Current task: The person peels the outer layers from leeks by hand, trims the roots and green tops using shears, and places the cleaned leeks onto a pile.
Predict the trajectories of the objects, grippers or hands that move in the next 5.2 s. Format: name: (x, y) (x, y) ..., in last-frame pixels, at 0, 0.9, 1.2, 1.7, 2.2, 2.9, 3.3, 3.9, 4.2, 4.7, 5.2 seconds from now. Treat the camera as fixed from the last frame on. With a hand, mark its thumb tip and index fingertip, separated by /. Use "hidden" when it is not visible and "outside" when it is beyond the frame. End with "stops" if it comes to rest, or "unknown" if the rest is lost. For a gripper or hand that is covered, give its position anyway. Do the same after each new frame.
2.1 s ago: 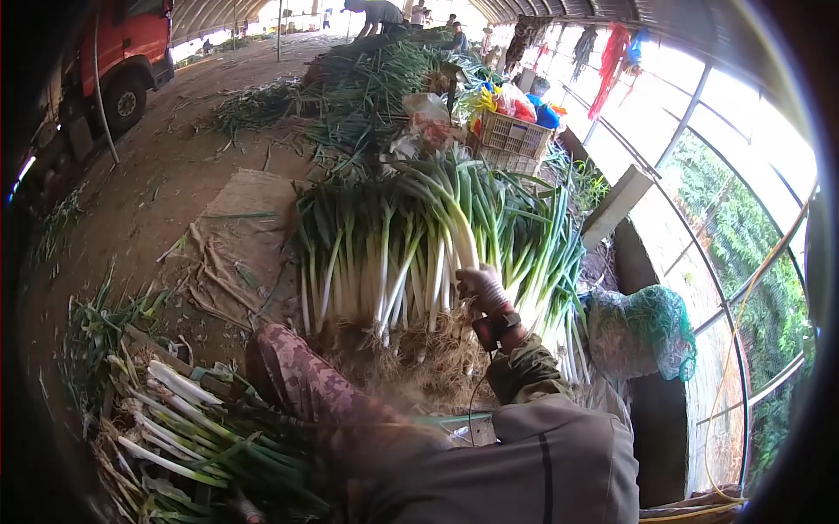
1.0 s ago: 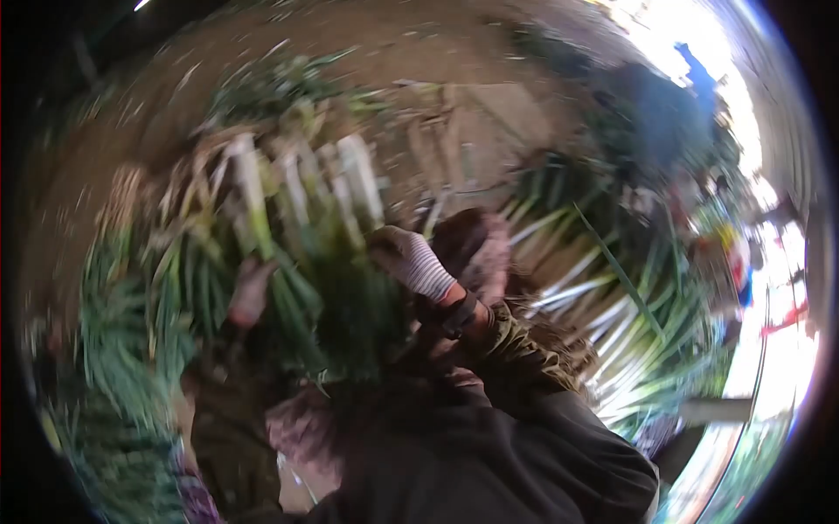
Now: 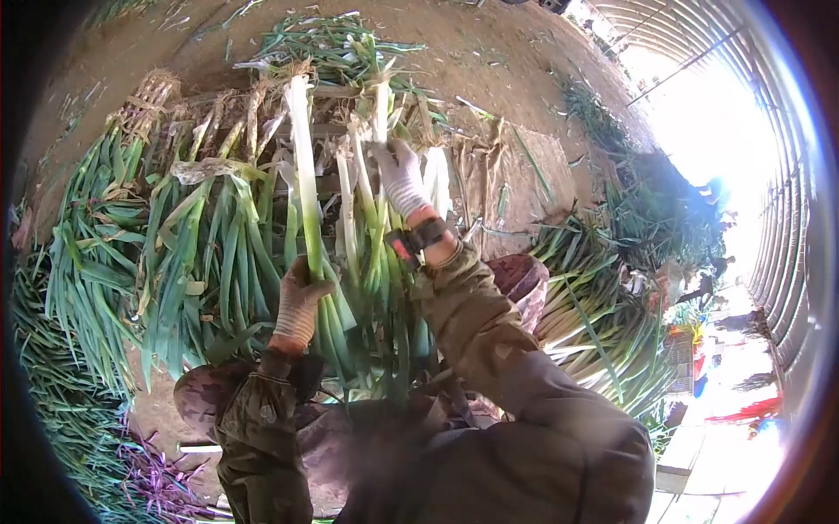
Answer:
pair of thick leeks: (311, 223) (346, 245) (390, 238) (329, 267) (346, 264) (341, 302) (341, 302) (336, 279) (354, 268) (374, 266) (397, 269)
thin leek: (383, 196) hidden hidden (400, 244) (399, 236) outside hidden hidden hidden hidden hidden
left hand: (331, 286)/(325, 260) (285, 101)/(304, 92) (343, 153)/(339, 153) (346, 154)/(344, 155) (372, 224)/(356, 208) unknown
right hand: (375, 145)/(375, 154) (359, 233)/(346, 247) (409, 197)/(388, 216) (403, 178)/(385, 196) (408, 202)/(412, 188) (365, 229)/(360, 216) (363, 269)/(372, 264) (325, 281)/(339, 280) (353, 245)/(355, 250) (381, 231)/(371, 239) (382, 262)/(377, 259)

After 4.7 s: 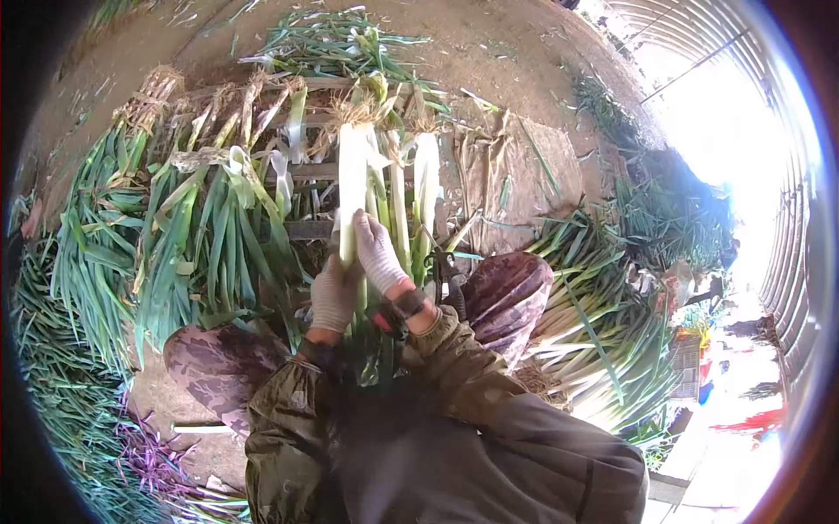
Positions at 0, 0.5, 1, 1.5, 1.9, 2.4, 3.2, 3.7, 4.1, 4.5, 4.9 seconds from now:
pair of thick leeks: (351, 249) (365, 250) (404, 255) (398, 220) (345, 174) (442, 241) hidden hidden hidden hidden hidden
bunch of long rooted leeks: hidden hidden hidden hidden hidden hidden (358, 223) (331, 237) (322, 242) (352, 210) (378, 216)
left hand: (360, 263)/(343, 266) (342, 175)/(357, 180) (302, 38)/(313, 50) (395, 225)/(399, 202) (363, 167)/(362, 156) (472, 240)/(480, 206) (378, 247)/(361, 249) (347, 246)/(336, 248) (331, 263)/(328, 251) (346, 271)/(333, 253) (351, 271)/(343, 256)
right hand: (356, 214)/(350, 223) (351, 243)/(349, 240) (388, 253)/(386, 250) (381, 195)/(402, 191) (463, 125)/(490, 86) (543, 118)/(542, 108) (598, 395)/(602, 407) (564, 271)/(561, 265) (352, 255)/(370, 255) (354, 219)/(356, 219) (363, 226)/(371, 214)

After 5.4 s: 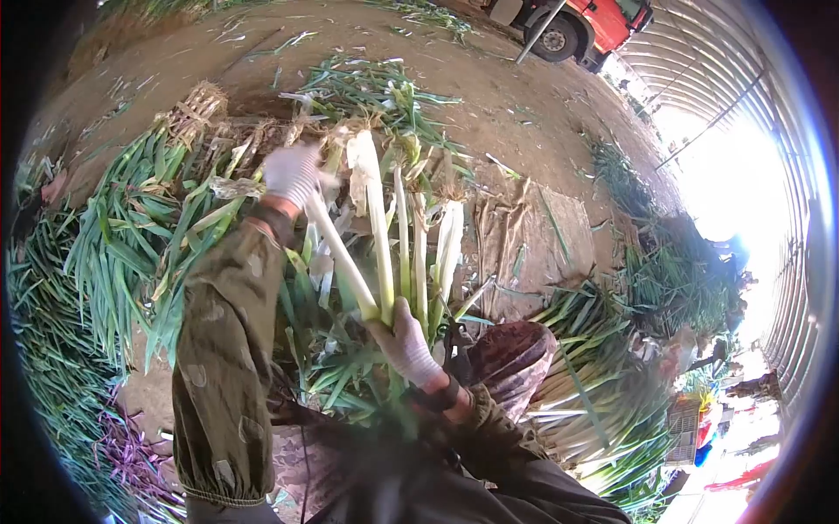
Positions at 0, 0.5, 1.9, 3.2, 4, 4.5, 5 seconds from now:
bunch of long rooted leeks: (381, 308) (393, 329) (412, 320) (419, 312) (495, 347) (621, 475) (623, 472)
left hand: (318, 174)/(308, 164) (337, 184)/(334, 178) (390, 187)/(384, 183) (374, 203)/(350, 173) (486, 345)/(502, 320) (437, 229)/(458, 195) (409, 279)/(420, 246)
right hand: (370, 321)/(385, 309) (386, 346)/(386, 324) (399, 335)/(415, 328) (407, 325)/(418, 317) (561, 316)/(566, 309) (597, 475)/(595, 487) (605, 462)/(611, 477)

